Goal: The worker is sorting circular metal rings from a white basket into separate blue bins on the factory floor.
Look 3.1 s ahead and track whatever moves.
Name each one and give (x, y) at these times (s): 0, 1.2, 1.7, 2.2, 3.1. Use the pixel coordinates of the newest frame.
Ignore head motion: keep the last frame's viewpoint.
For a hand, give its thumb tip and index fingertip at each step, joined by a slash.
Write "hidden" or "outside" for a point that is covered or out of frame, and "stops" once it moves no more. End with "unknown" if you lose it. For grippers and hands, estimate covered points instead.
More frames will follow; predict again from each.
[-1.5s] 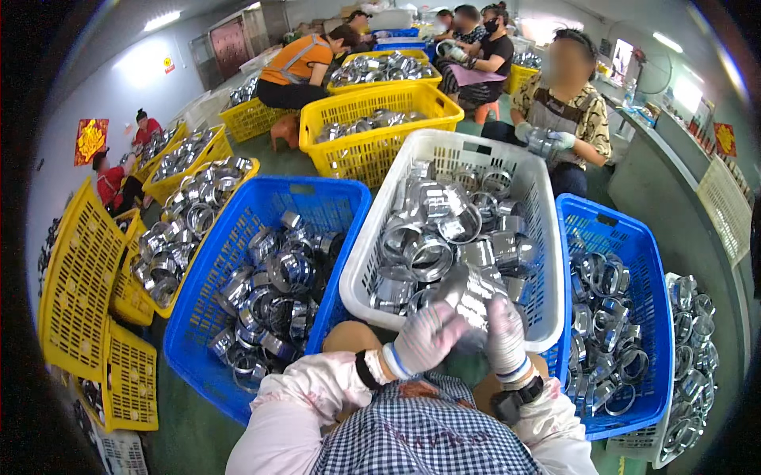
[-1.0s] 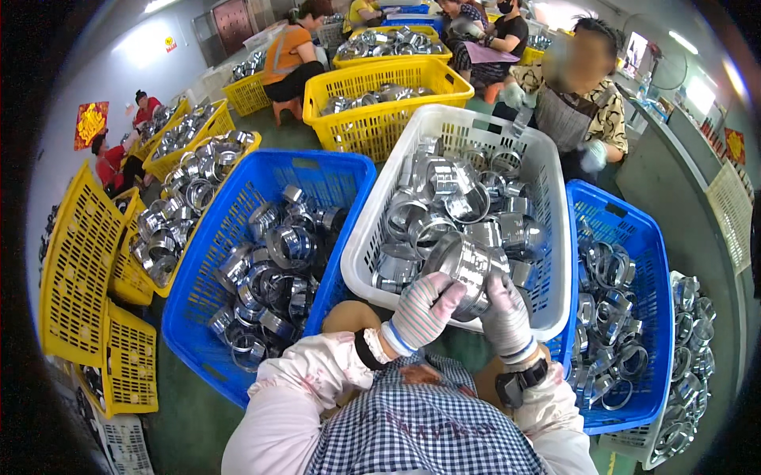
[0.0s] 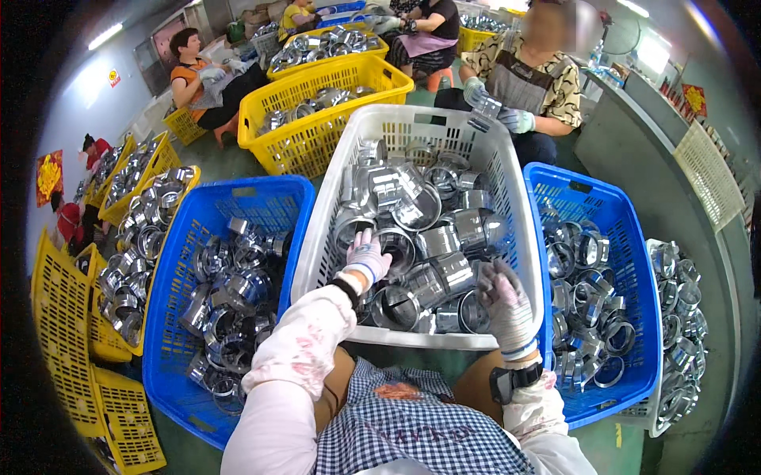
shiny metal ring: (390, 249) (462, 304) (430, 313) (296, 237) hidden
threaded metal ring: hidden (475, 294) (441, 306) (563, 283) hidden
left hand: (388, 257)/(374, 239) (425, 300)/(426, 310) (401, 300)/(405, 306) (239, 252)/(259, 245) (304, 286)/(285, 261)
right hand: (504, 277)/(497, 262) (435, 337)/(432, 319) (423, 346)/(426, 320) (533, 317)/(536, 308) (473, 238)/(497, 213)

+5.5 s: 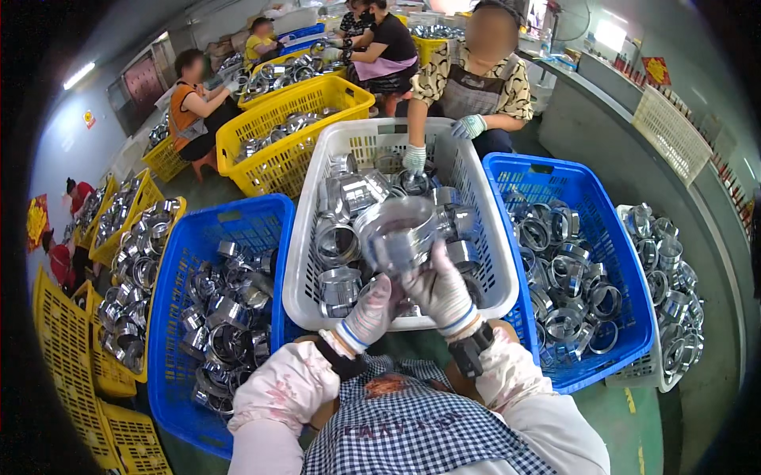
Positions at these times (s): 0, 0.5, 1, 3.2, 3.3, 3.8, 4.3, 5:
nested metal rings: (398, 235) (387, 276) (375, 266) hidden hidden hidden hidden hidden
shiny metal ring: hidden hidden hidden (359, 247) (351, 265) (372, 283) (214, 276) hidden
threaded metal ring: hidden hidden hidden (394, 247) (386, 262) (406, 283) (605, 243) hidden
shiny metal ring: hidden hidden hidden hidden hidden hidden (383, 298) (385, 255)
left hand: (381, 272)/(402, 257) (413, 327)/(392, 314) (336, 240)/(368, 237) (343, 248)/(361, 250) (323, 230)/(358, 231) (407, 323)/(389, 331) (222, 273)/(198, 267) (395, 294)/(391, 291)
right hand: (443, 244)/(421, 238) (434, 233)/(409, 242) (388, 316)/(393, 301) (373, 290)/(378, 279) (401, 307)/(399, 297) (431, 250)/(403, 260) (595, 247)/(595, 245) (461, 245)/(449, 248)

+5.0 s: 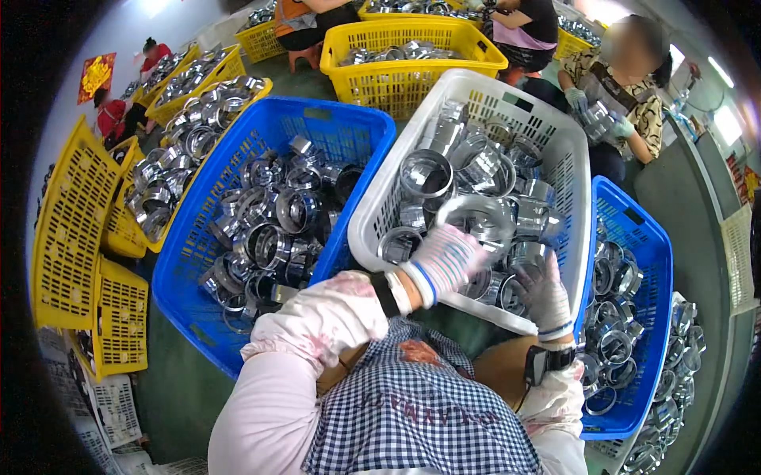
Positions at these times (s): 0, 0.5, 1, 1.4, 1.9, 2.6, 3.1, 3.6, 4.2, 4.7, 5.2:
shiny metal ring: (473, 226) (515, 241) (507, 240) (457, 248) (445, 215) hidden hidden hidden hidden hidden hidden
threaded metal ring: hidden (542, 253) (539, 254) (501, 262) (533, 267) hidden hidden hidden hidden hidden hidden
shiny metal ring: hidden hidden hidden hidden hidden (456, 261) (492, 248) (485, 246) (490, 270) (285, 184) hidden
threaded metal ring: hidden hidden hidden hidden hidden hidden (515, 260) (506, 265) (508, 290) (636, 351) hidden
nested metal rings: hidden hidden hidden hidden hidden (426, 197) (426, 197) (426, 197) (426, 197) (426, 197) (407, 187)
left hand: (468, 270)/(465, 265) (508, 236)/(508, 248) (491, 240)/(486, 252) (442, 196)/(474, 207) (410, 205)/(417, 212) (458, 287)/(461, 272) (487, 299)/(501, 263) (479, 221)/(493, 240) (491, 296)/(476, 298) (285, 157)/(290, 157) (432, 188)/(433, 193)
right hand: (552, 255)/(536, 249) (504, 289)/(520, 271) (494, 297)/(500, 280) (512, 307)/(506, 293) (518, 313)/(523, 294) (574, 272)/(575, 258) (522, 260)/(512, 256) (465, 305)/(480, 289) (526, 291)/(504, 271) (633, 335)/(630, 330) (591, 295)/(596, 281)

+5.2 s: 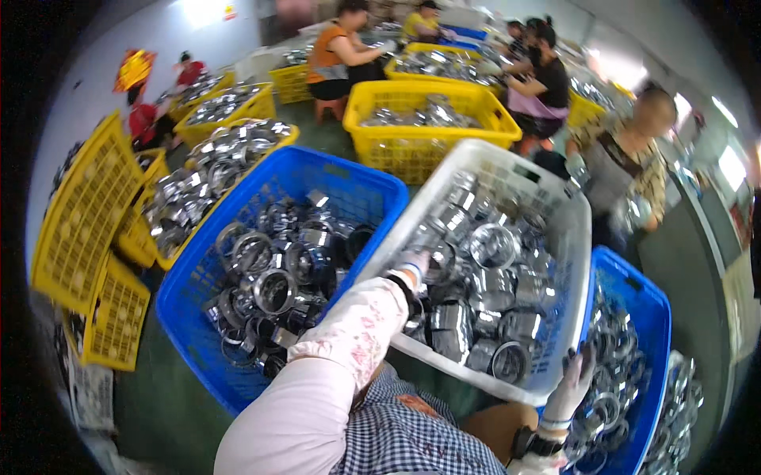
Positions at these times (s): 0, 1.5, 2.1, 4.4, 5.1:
nested metal rings: (430, 255) (524, 329) (516, 344) hidden hidden
shiny metal ring: hidden hidden hidden (464, 305) (347, 227)
threaded metal ring: hidden hidden hidden (493, 323) (628, 348)
left hand: (453, 258)/(453, 263) (521, 378)/(504, 364) (514, 316)/(518, 313) (475, 344)/(462, 338) (331, 213)/(339, 212)
right hand: (587, 367)/(595, 355) (579, 333)/(571, 322) (509, 372)/(529, 342) (518, 322)/(497, 312) (600, 360)/(610, 355)

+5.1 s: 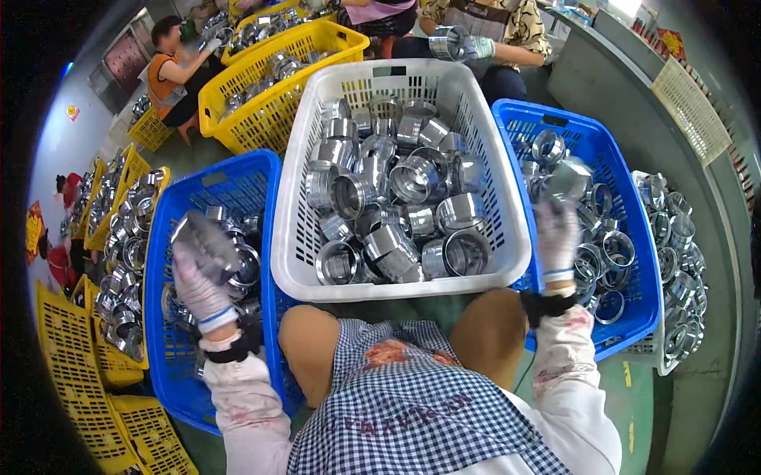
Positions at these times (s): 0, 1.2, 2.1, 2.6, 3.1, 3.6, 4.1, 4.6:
shiny metal ring: hidden (352, 217) (194, 231) hidden hidden hidden hidden hidden
threaded metal ring: hidden (392, 214) (565, 185) hidden hidden hidden hidden hidden
nested metal rings: (464, 253) (464, 253) (464, 253) (458, 257) (456, 256) (450, 253) (447, 259) (425, 257)
left hand: (181, 249)/(194, 239) (364, 276)/(368, 262) (181, 268)/(197, 253) (264, 257)/(267, 244) (332, 268)/(337, 254) (330, 282)/(334, 268) (340, 295)/(347, 281) (372, 278)/(377, 265)
right hand: (543, 209)/(551, 199) (387, 295)/(380, 268) (538, 222)/(545, 214) (444, 246)/(466, 248) (447, 268)/(457, 264) (453, 261)/(462, 258) (436, 262)/(445, 253) (411, 245)/(426, 235)

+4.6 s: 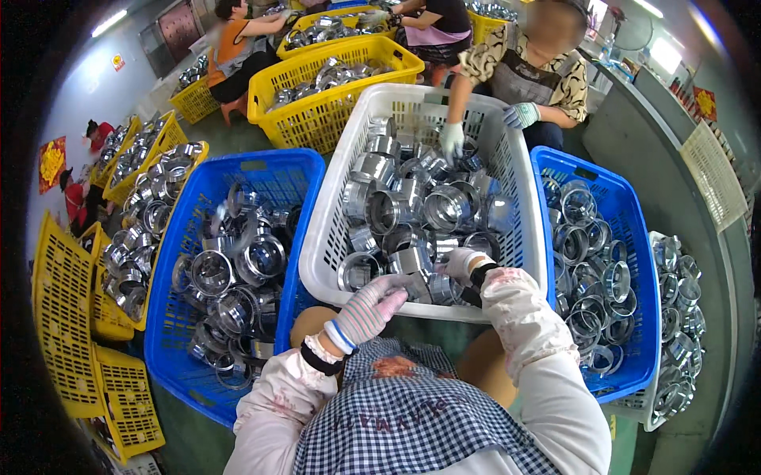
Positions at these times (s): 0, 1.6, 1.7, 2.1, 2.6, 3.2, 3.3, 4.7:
nested metal rings: (449, 283) (415, 269) (414, 273) (388, 250) (413, 254) hidden hidden hidden
shiny metal ring: hidden hidden hidden hidden hidden (459, 292) (462, 292) (371, 237)
threaded metal ring: hidden hidden hidden hidden hidden (477, 293) (480, 293) (398, 232)
left hand: (402, 292)/(408, 281) (434, 325)/(415, 311) (434, 328)/(415, 313) (366, 251)/(387, 261) (405, 289)/(393, 281) (261, 246)/(269, 241) (280, 239)/(290, 235) (341, 212)/(370, 202)
right hand: (437, 270)/(451, 263) (464, 236)/(440, 224) (460, 252)/(442, 231) (412, 302)/(413, 285) (426, 311)/(423, 288) (472, 269)/(477, 255) (465, 279)/(469, 258) (427, 315)/(408, 314)

